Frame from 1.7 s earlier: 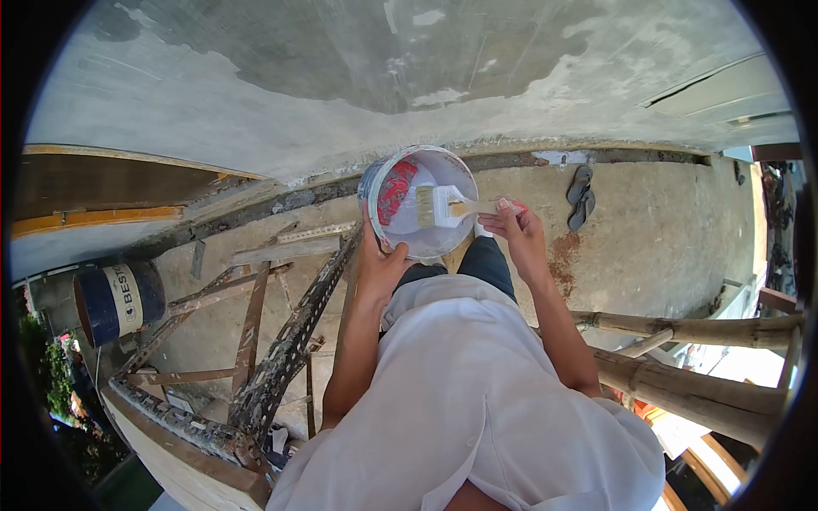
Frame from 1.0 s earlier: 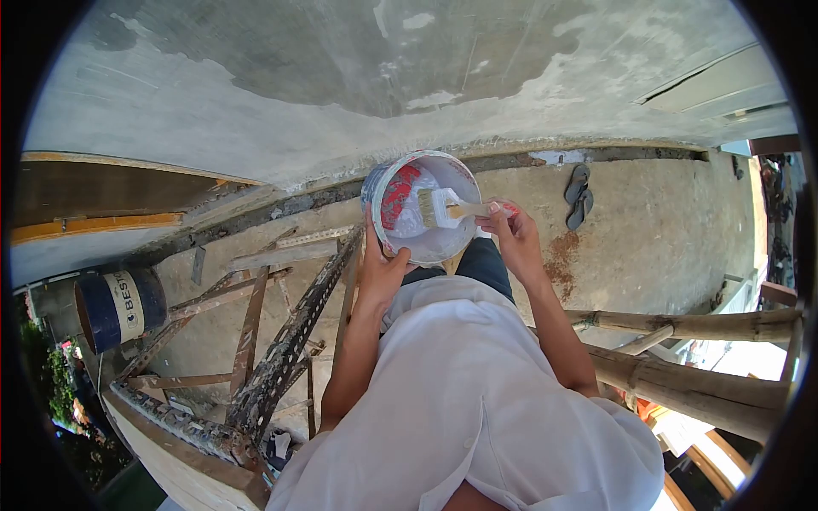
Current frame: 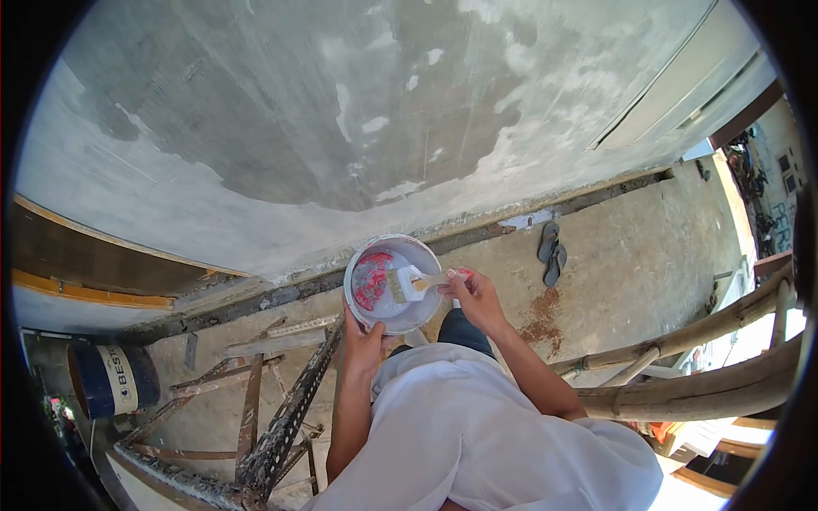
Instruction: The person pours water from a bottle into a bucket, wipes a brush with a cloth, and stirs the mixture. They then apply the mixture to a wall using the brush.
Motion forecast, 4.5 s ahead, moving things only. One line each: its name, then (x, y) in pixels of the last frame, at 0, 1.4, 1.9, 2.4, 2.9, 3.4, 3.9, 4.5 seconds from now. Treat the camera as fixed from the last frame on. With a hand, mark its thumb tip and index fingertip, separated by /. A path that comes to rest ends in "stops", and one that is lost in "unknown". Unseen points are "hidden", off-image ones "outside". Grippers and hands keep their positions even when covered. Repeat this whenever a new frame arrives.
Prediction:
small paint bucket with red markings: (394, 284) (396, 259) (400, 243) (399, 226) (394, 220) (409, 211) (419, 211) (422, 208)
wide paintbrush with wooden handle: (418, 284) (501, 191) (550, 152) (574, 98) (554, 116) (566, 112) (570, 109) (588, 102)
left hand: (384, 323)/(355, 291) (385, 294)/(354, 266) (391, 276)/(363, 248) (390, 253)/(364, 232) (381, 241)/(356, 224) (397, 231)/(373, 212) (407, 231)/(385, 210) (411, 226)/(390, 206)
right hand: (451, 273)/(444, 276) (530, 222)/(516, 215) (561, 174)/(553, 170) (583, 117)/(583, 116) (561, 130)/(555, 133) (577, 125)/(572, 131) (578, 120)/(569, 125) (598, 114)/(593, 119)

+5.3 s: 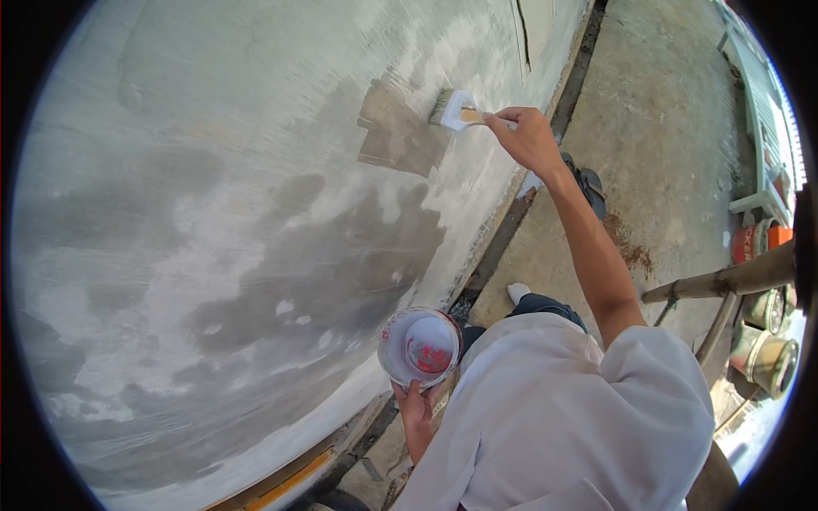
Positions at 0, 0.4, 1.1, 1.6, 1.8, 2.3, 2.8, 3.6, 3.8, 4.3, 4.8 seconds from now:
small paint bucket with red markings: (419, 347) (421, 346) (420, 344) (420, 345) (420, 346) (421, 349) (427, 330) (432, 334) (433, 335) (434, 334) (428, 330)
wide paintbrush with wooden handle: (468, 114) (453, 88) (454, 39) (479, 156) (448, 160) (468, 202) (460, 258) (452, 327) (453, 327) (448, 322) (453, 308)
left hand: (419, 379)/(395, 366) (420, 378)/(395, 365) (419, 378)/(397, 363) (421, 378)/(397, 364) (421, 379)/(396, 364) (420, 381)/(397, 369) (430, 366)/(396, 354) (442, 369)/(401, 353) (442, 370)/(401, 354) (438, 370)/(402, 357) (433, 364)/(402, 351)
right hand: (488, 118)/(496, 121) (479, 96)/(478, 106) (490, 50)/(485, 64) (495, 160)/(501, 161) (468, 169)/(471, 168) (480, 207)/(485, 209) (484, 253)/(492, 249) (471, 330)/(462, 321) (471, 331)/(462, 323) (465, 319)/(468, 309) (476, 305)/(477, 299)

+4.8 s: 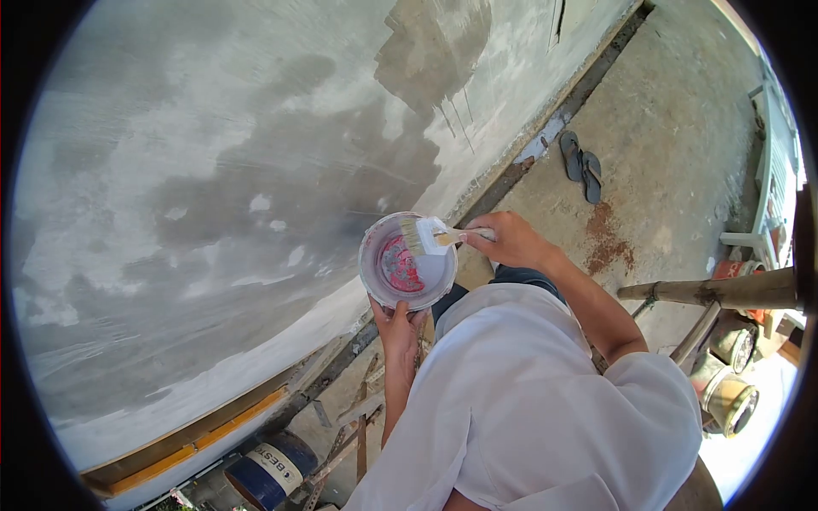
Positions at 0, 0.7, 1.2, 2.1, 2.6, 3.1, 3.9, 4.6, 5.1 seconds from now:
small paint bucket with red markings: (408, 262) (399, 273) (399, 272) (403, 272) (399, 279) (406, 275) (406, 280) (402, 282) (394, 316)
wide paintbrush with wooden handle: (442, 236) (422, 141) (388, 115) (389, 155) (462, 171) (432, 153) (474, 139) (482, 178) (475, 189)
left hand: (408, 299)/(376, 281) (400, 308)/(369, 293) (401, 308)/(371, 292) (401, 306)/(374, 291) (399, 313)/(370, 299) (405, 309)/(375, 294) (407, 315)/(376, 300) (402, 317)/(376, 302) (384, 339)/(381, 336)
right hand: (468, 237)/(469, 233) (446, 161)/(443, 163) (422, 141)/(417, 144) (423, 180)/(420, 178) (473, 183)/(474, 190) (455, 174)/(455, 177) (486, 149)/(488, 157) (496, 187)/(497, 196) (490, 199)/(488, 210)

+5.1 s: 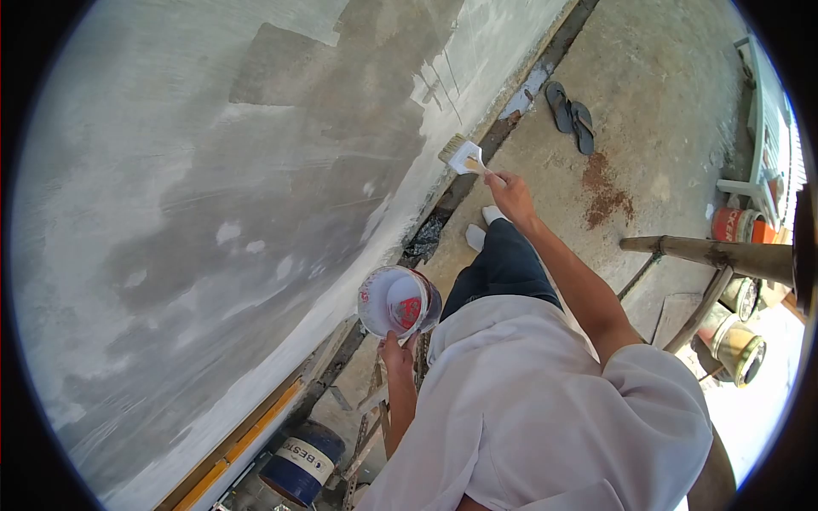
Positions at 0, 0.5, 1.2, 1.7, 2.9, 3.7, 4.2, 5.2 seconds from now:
small paint bucket with red markings: (399, 303) (393, 324) (383, 323) (382, 317) (385, 310) (389, 310) stops
wide paintbrush with wooden handle: (470, 161) (479, 177) (444, 138) (423, 171) (453, 128) (451, 110) (471, 84) (481, 71)
left hand: (392, 330)/(389, 326) (386, 348)/(392, 346) (378, 351)/(378, 349) (376, 345)/(378, 342) (377, 337)/(377, 335) (381, 336)/(381, 334) (384, 340)/(383, 338) (389, 340)/(387, 336)
right hand: (488, 171)/(487, 182) (492, 186)/(491, 195) (457, 151)/(455, 160) (442, 183)/(439, 185) (472, 138)/(469, 143) (472, 122)/(467, 127) (486, 102)/(484, 109) (498, 89)/(492, 94)

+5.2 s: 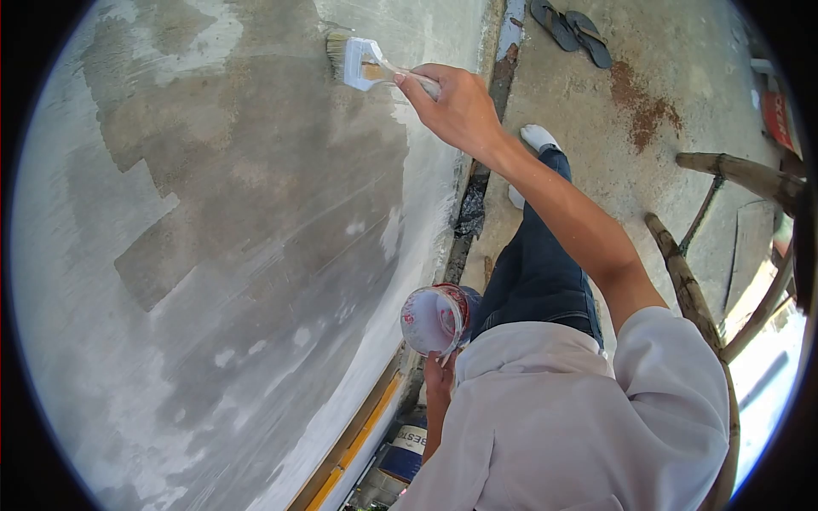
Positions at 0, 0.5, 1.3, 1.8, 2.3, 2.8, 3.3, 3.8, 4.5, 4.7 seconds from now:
small paint bucket with red markings: (438, 319) (441, 307) (441, 263) (445, 280) (446, 287) (447, 281) (445, 301) (435, 288) (439, 296) (440, 298)
wide paintbrush with wooden handle: (372, 69) (407, 44) (408, 16) outside outside (387, 22) (421, 47) (455, 78) (428, 83) (457, 73)
left hand: (438, 351)/(439, 345) (441, 341)/(441, 335) (441, 304)/(440, 300) (445, 319)/(448, 312) (447, 325)/(451, 316) (444, 319)/(446, 312) (444, 336)/(443, 329) (431, 327)/(426, 322) (438, 333)/(435, 326) (437, 335)/(433, 327)
right hand: (401, 82)/(409, 85) (433, 50)/(440, 59) (437, 18)/(443, 29) outside outside/(457, 9) (419, 20)/(422, 31) (443, 54)/(451, 59) (465, 81)/(471, 83) (451, 88)/(454, 90) (468, 78)/(474, 83)

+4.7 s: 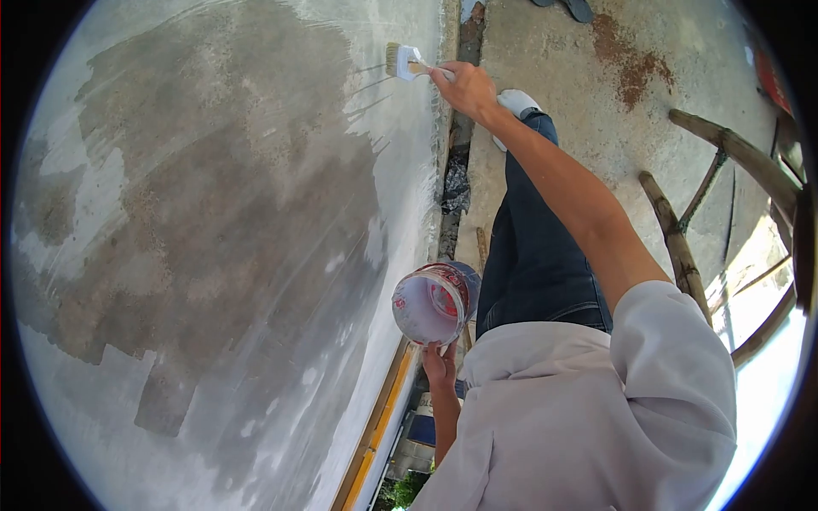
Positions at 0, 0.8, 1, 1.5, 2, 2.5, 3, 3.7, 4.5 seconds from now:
wide paintbrush with wooden handle: (415, 65) (424, 97) (394, 125) (407, 143) (396, 186) (421, 137) (398, 231) (399, 146) hidden
right hand: (429, 71)/(438, 73) (432, 106)/(442, 108) (413, 137)/(420, 135) (429, 146)/(435, 144) (421, 197)/(421, 194) (440, 139)/(441, 135) (429, 230)/(428, 224) (425, 170)/(421, 156) (448, 30)/(451, 23)

